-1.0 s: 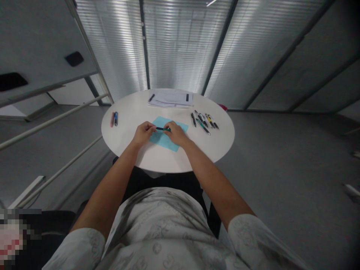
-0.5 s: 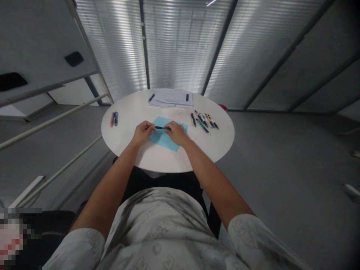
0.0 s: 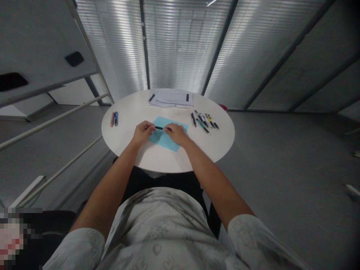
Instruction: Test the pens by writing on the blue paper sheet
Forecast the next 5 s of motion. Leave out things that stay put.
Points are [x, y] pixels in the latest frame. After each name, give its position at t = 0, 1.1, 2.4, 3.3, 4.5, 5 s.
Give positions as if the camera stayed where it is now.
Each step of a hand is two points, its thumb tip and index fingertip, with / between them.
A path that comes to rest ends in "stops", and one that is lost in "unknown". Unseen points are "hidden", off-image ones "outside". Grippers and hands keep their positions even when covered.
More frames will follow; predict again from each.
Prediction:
green and black pen: [161, 128] [162, 127] [175, 122] [182, 121] [179, 120] [182, 122]
left hand: [156, 126]/[154, 128] [155, 125]/[152, 129] [159, 132]/[158, 134] stops
right hand: [164, 130]/[164, 130] [165, 127]/[164, 129] [187, 109]/[175, 121] [186, 109]/[177, 118] [173, 123]/[173, 128] [175, 120]/[175, 123]

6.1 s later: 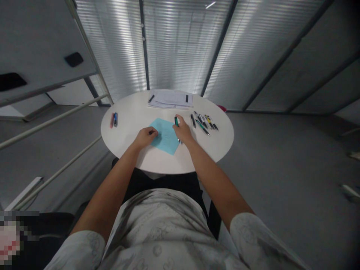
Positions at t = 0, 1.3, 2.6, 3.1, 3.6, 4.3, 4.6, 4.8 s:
green and black pen: [177, 126] hidden [198, 129] stops
left hand: [156, 134]/[157, 135] [156, 134]/[157, 135] [154, 129]/[155, 134] [135, 122]/[134, 117] [123, 127]/[114, 118] [123, 129]/[116, 125] [123, 129]/[120, 125] [124, 129]/[124, 126]
right hand: [174, 126]/[176, 116] [192, 123]/[190, 120] [171, 132]/[167, 130] stops

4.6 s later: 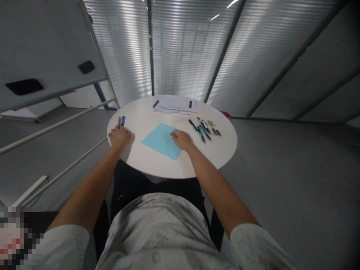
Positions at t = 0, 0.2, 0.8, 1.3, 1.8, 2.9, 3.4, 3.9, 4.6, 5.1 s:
blue and black pen: [123, 122] [123, 122] [125, 123] [132, 124] [170, 121] [166, 129] stops
left hand: [128, 132]/[125, 128] [129, 132]/[129, 129] [127, 132]/[126, 127] [127, 128]/[129, 126] [159, 119]/[159, 120] [155, 127]/[155, 129] stops
right hand: [174, 137]/[171, 135] [174, 137]/[171, 135] [174, 137]/[171, 135] [174, 137]/[171, 135] [180, 129]/[179, 125] [177, 125]/[176, 127] stops

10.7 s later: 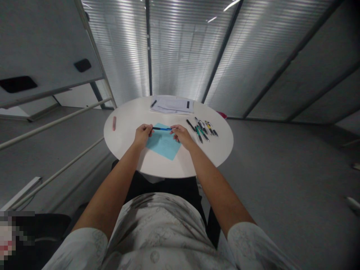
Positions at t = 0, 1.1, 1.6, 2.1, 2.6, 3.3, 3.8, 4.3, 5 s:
left hand: [153, 125]/[151, 130] [153, 124]/[151, 130] [153, 124]/[151, 129] [148, 123]/[149, 127] [154, 129]/[153, 129] [156, 135]/[156, 135] [156, 135]/[157, 134] [156, 129]/[155, 130] [153, 126]/[154, 127]

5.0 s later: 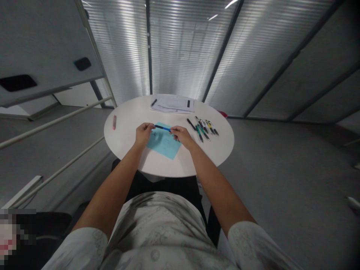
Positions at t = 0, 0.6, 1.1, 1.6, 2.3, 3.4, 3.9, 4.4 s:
blue and black pen: [166, 129] [168, 127] [174, 129] [177, 128] [181, 126] [180, 126] [180, 127] [180, 124]
left hand: [153, 125]/[154, 126] [145, 122]/[145, 124] [139, 123]/[139, 124] [140, 124]/[140, 124] stops
right hand: [171, 132]/[170, 131] [173, 130]/[172, 129] [179, 128]/[178, 127] unknown

